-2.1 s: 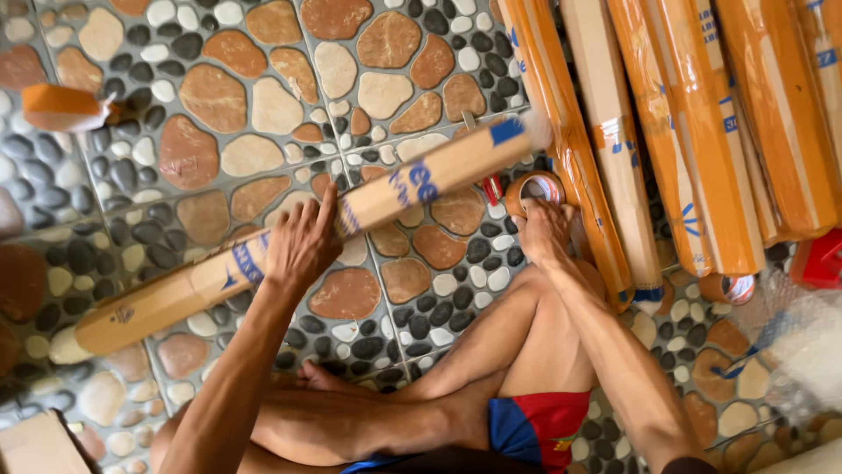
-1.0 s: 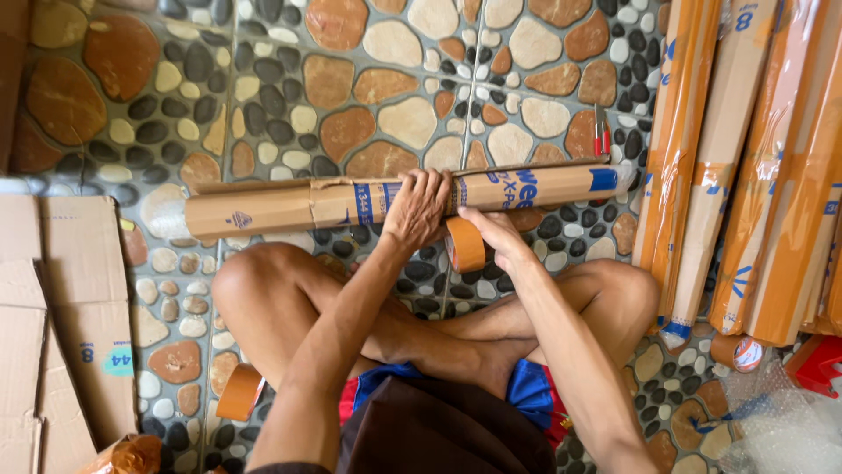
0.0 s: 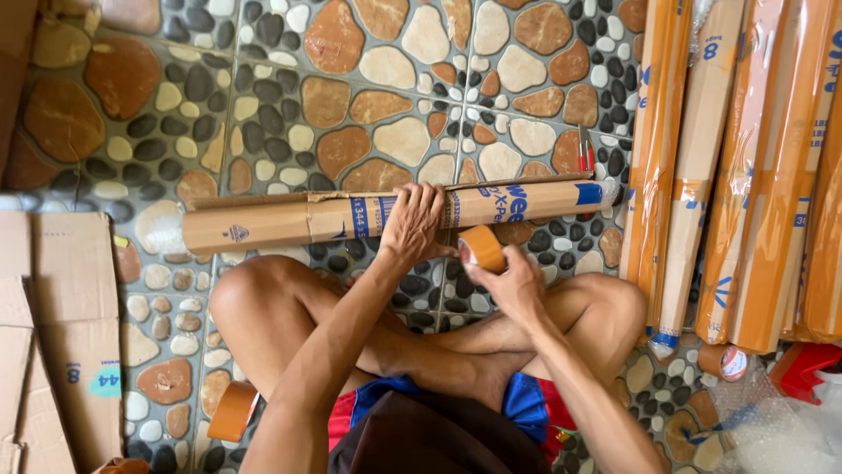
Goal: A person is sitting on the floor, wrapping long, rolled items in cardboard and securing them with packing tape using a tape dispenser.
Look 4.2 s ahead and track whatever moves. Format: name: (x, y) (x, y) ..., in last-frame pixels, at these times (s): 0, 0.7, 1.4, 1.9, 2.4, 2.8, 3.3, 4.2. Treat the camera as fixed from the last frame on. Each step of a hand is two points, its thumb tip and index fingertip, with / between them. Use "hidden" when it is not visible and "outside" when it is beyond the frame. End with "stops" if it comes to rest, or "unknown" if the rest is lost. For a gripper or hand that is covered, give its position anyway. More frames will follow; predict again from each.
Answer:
long cardboard-wrapped roll with blue print: (392, 215) (397, 215) (392, 218) (393, 217) (392, 220) (399, 223) (399, 221) (447, 160)
orange packing tape roll: (482, 250) (461, 256) (459, 260) (461, 259) (461, 259) (470, 264) (471, 255) (510, 264)
left hand: (453, 268)/(439, 194) (436, 225)/(445, 196) (435, 227)/(443, 198) (438, 225)/(445, 196) (440, 229)/(443, 198) (460, 266)/(442, 204) (467, 252)/(434, 215) (468, 199)/(480, 121)
right hand: (470, 278)/(498, 270) (465, 272)/(482, 234) (467, 272)/(478, 240) (476, 256)/(467, 248) (476, 294)/(470, 292) (474, 212)/(480, 209) (442, 202)/(439, 201) (493, 264)/(499, 271)

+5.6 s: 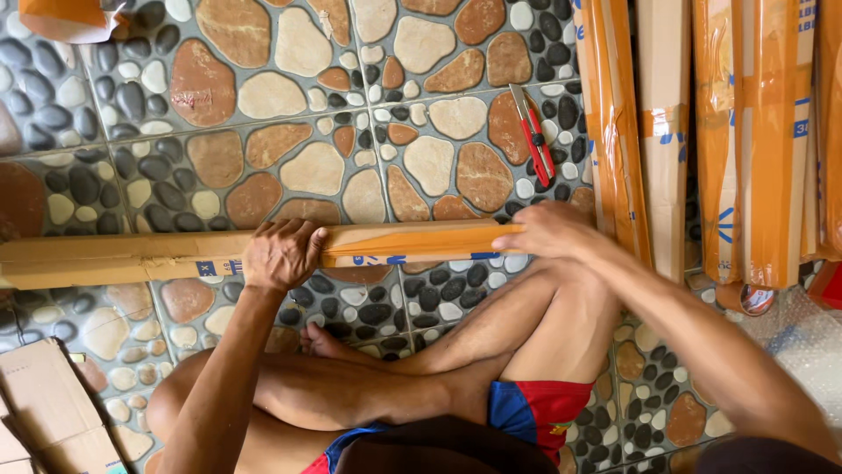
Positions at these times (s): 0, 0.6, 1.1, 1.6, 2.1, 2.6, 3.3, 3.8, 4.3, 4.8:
long cardboard-wrapped roll with blue print: (270, 253) (306, 238) (351, 230) (319, 241) (352, 244) (396, 230) (377, 229) (376, 233) (315, 263) (270, 252)
orange packing tape roll: (526, 237) (540, 224) (519, 248) (505, 220) (539, 202) (294, 251) (101, 320) (47, 289) (3, 268) outside
left hand: (326, 238)/(313, 246) (459, 255)/(460, 210) (519, 217)/(500, 185) (523, 260)/(493, 230) (559, 234)/(537, 203) (305, 234)/(292, 249) (120, 286)/(92, 301) outside/(33, 290) (102, 255)/(14, 284) (110, 250)/(52, 265)
right hand: (494, 248)/(523, 252) (498, 236)/(520, 235) (560, 223)/(547, 242) (545, 216)/(525, 220) (523, 225)/(518, 189) (490, 259)/(479, 229) (303, 343)/(286, 349) (320, 330)/(284, 353) (473, 224)/(500, 220) outside

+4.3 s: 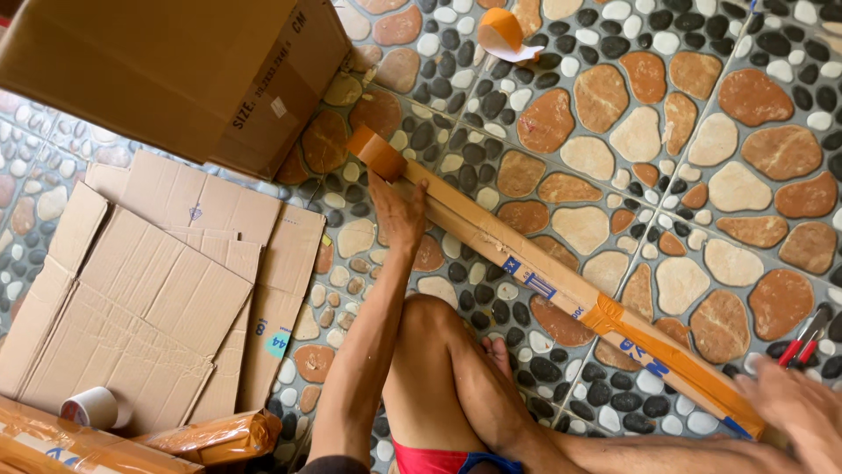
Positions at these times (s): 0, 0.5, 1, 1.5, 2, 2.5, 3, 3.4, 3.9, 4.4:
long cardboard-wrapped roll with blue print: (566, 290) (541, 259) (556, 281) (591, 283) (565, 277) (566, 281) (601, 290) (624, 294) outside (692, 296)
orange packing tape roll: (376, 153) (380, 140) (436, 172) (463, 190) (461, 189) outside (822, 431) outside outside (763, 407)
left hand: (428, 183)/(369, 166) (428, 182)/(392, 168) (426, 192)/(384, 185) (434, 210)/(443, 160) (421, 213)/(434, 179) (424, 206)/(433, 171) (530, 311)/(578, 261) (746, 413)/(829, 392) outside outside/(811, 370)
right hand: (711, 353)/(734, 367) (368, 142)/(392, 120) (424, 174)/(446, 182) (450, 196)/(471, 203) (447, 197)/(463, 206) (795, 422)/(814, 415) (786, 422)/(810, 437) (832, 428)/outside outside (820, 434)/(768, 415)

